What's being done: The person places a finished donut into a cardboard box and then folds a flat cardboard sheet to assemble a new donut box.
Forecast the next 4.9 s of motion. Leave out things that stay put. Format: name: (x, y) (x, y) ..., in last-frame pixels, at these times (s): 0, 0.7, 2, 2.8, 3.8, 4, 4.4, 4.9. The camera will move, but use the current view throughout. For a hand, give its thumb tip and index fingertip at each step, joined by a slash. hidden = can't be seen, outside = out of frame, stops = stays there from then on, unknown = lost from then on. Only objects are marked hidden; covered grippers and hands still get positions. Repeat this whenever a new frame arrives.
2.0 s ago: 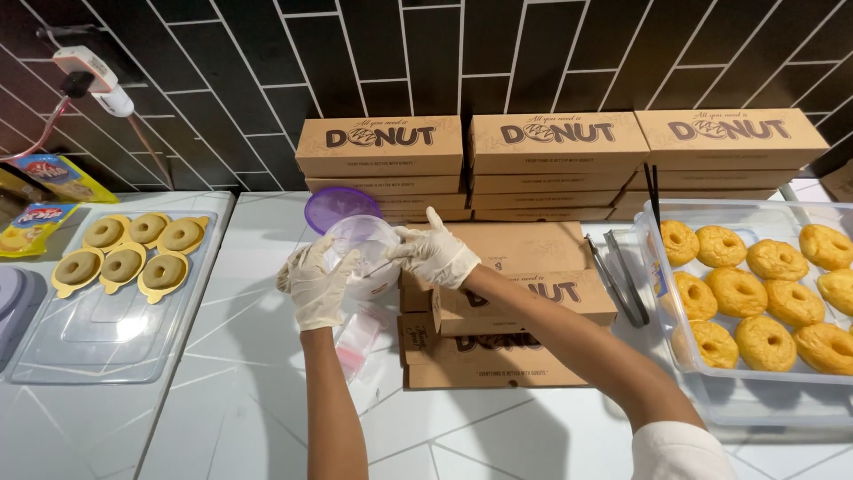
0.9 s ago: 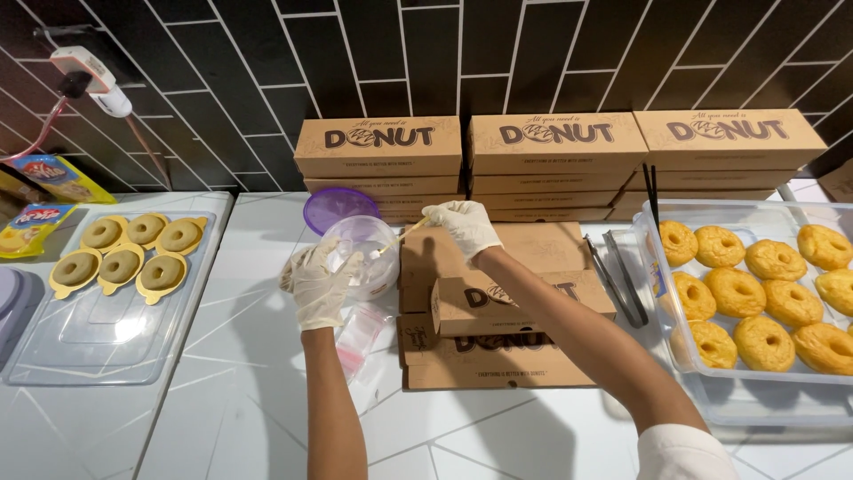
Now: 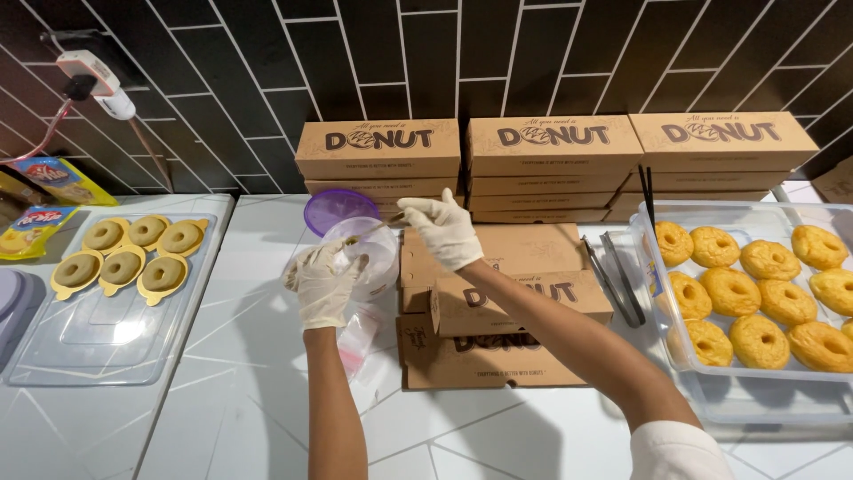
small gold spoon: (375, 228) (377, 273) (378, 228) (390, 224) (385, 260) (390, 250) (389, 226) (363, 250)
right hand: (406, 211)/(398, 204) (417, 217)/(400, 233) (402, 202)/(400, 204) (422, 207)/(418, 204) (398, 235)/(396, 235) (420, 222)/(414, 221) (415, 202)/(412, 204) (385, 249)/(368, 240)

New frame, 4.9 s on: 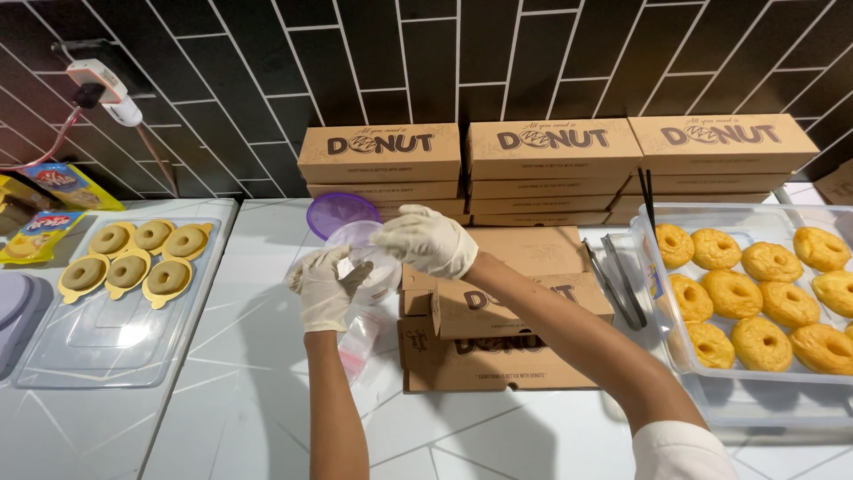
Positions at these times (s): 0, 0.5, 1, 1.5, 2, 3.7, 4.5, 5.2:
small gold spoon: (367, 251) (386, 250) (390, 270) (394, 255) (395, 234) (383, 277) (403, 248) (366, 251)
left hand: (378, 269)/(355, 251) (358, 263)/(334, 249) (361, 264)/(337, 250) (361, 265)/(338, 252) (372, 270)/(351, 255) (363, 261)/(340, 248) (369, 262)/(345, 250) (362, 273)/(356, 247)
right hand: (389, 250)/(372, 241) (407, 233)/(398, 225) (407, 236)/(399, 239) (413, 226)/(415, 230) (421, 204)/(419, 208) (410, 232)/(399, 243) (427, 220)/(426, 223) (398, 241)/(385, 232)

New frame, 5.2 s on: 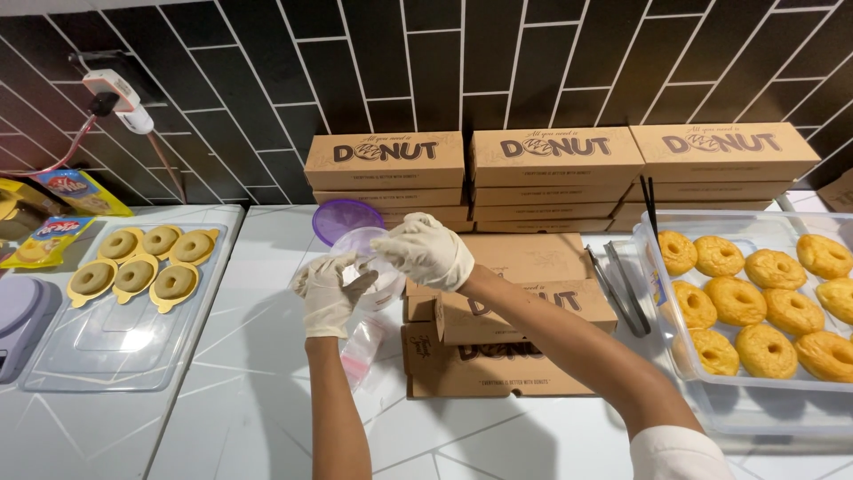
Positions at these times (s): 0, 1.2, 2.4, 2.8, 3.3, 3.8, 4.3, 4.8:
small gold spoon: (367, 259) (384, 279) (391, 235) (365, 257) (393, 251) (375, 276) (390, 266) (397, 238)
small clear zip bag for white powder: (350, 273) (339, 269) (353, 270) (352, 271) (338, 263) (336, 264) (336, 264) (343, 270)
left hand: (363, 280)/(357, 255) (362, 266)/(339, 255) (378, 273)/(359, 259) (378, 268)/(358, 256) (361, 260)/(335, 248) (360, 259)/(332, 248) (357, 263)/(334, 253) (363, 269)/(343, 256)
right hand: (398, 248)/(385, 240) (397, 270)/(394, 263) (414, 209)/(411, 206) (392, 258)/(383, 249) (411, 229)/(408, 220) (382, 265)/(386, 246) (399, 241)/(398, 239) (422, 211)/(422, 213)

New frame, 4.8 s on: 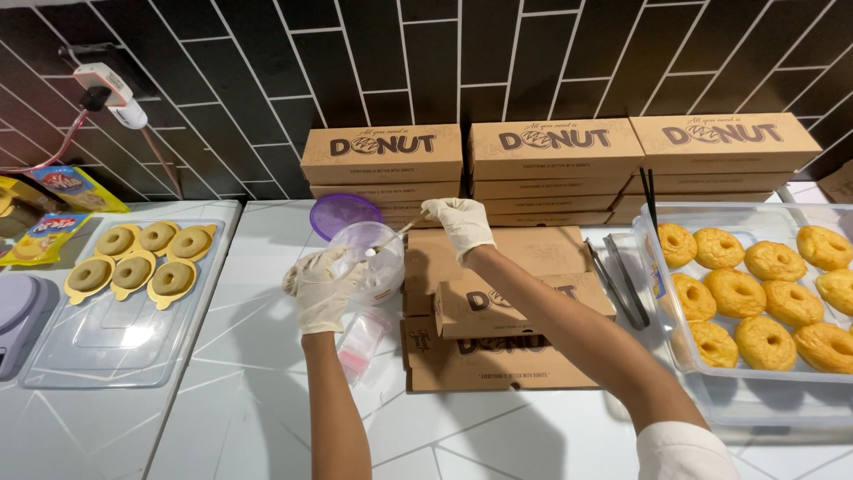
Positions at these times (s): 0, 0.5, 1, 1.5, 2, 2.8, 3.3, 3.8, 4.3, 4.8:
small gold spoon: (397, 235) (373, 242) (381, 228) (385, 271) (397, 263) (406, 244) (381, 233) (384, 222) (376, 274) (388, 263)
right hand: (422, 207)/(422, 209) (398, 225)/(388, 210) (408, 210)/(404, 201) (398, 268)/(386, 259) (399, 248)/(397, 242) (426, 216)/(426, 222) (403, 203)/(401, 204) (410, 207)/(405, 200) (395, 262)/(405, 217) (398, 240)/(400, 240)

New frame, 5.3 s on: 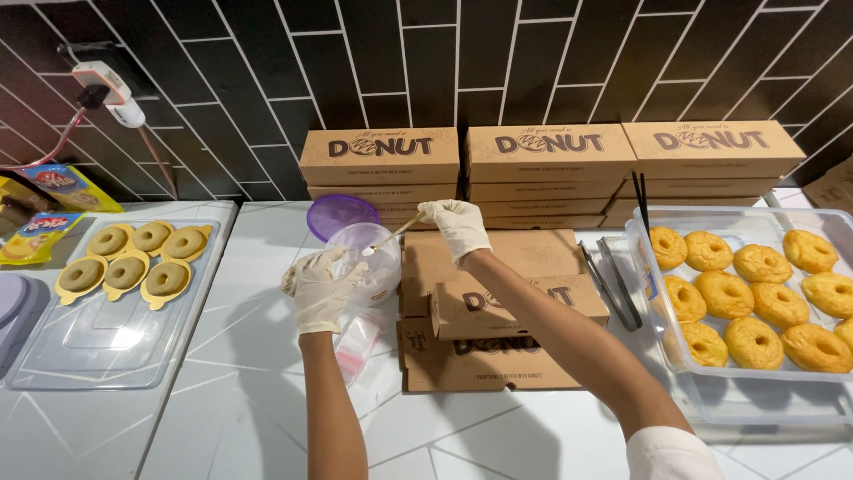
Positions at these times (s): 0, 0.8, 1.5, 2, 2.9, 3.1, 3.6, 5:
small gold spoon: (395, 235) (390, 221) (389, 271) (398, 255) (363, 250) (386, 224) (375, 280) (365, 242)
right hand: (420, 207)/(418, 210) (418, 202)/(417, 198) (393, 261)/(390, 254) (414, 232)/(414, 236) (402, 225)/(388, 222) (412, 207)/(410, 200) (382, 270)/(376, 255) (388, 227)/(381, 211)

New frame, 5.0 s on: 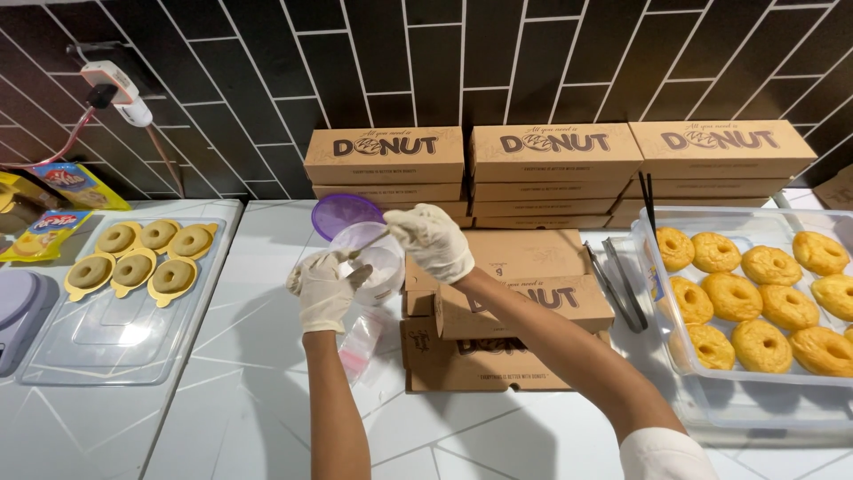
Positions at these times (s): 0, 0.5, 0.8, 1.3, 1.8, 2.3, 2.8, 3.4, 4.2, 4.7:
small gold spoon: (371, 243) (378, 271) (395, 268) (404, 239) (369, 251) (397, 247) stops
small clear zip bag for white powder: (345, 269) (342, 268) (341, 267) (346, 271) (350, 271) (348, 268) (347, 262) (416, 253) (498, 260) (494, 272)
left hand: (377, 269)/(354, 255) (368, 266)/(345, 254) (366, 266)/(343, 253) (376, 271)/(354, 256) (376, 275)/(356, 256) (376, 266)/(355, 252) (377, 264)/(353, 250) (436, 266)/(416, 245) (509, 269)/(491, 249) (495, 270)/(495, 265)
right hand: (394, 228)/(387, 211) (392, 259)/(396, 250) (398, 256)/(394, 250) (424, 212)/(425, 218) (380, 239)/(368, 230) (415, 223)/(411, 217) (444, 206)/(442, 199) (416, 283)/(419, 233) (479, 274)/(491, 257) (486, 292)/(501, 260)

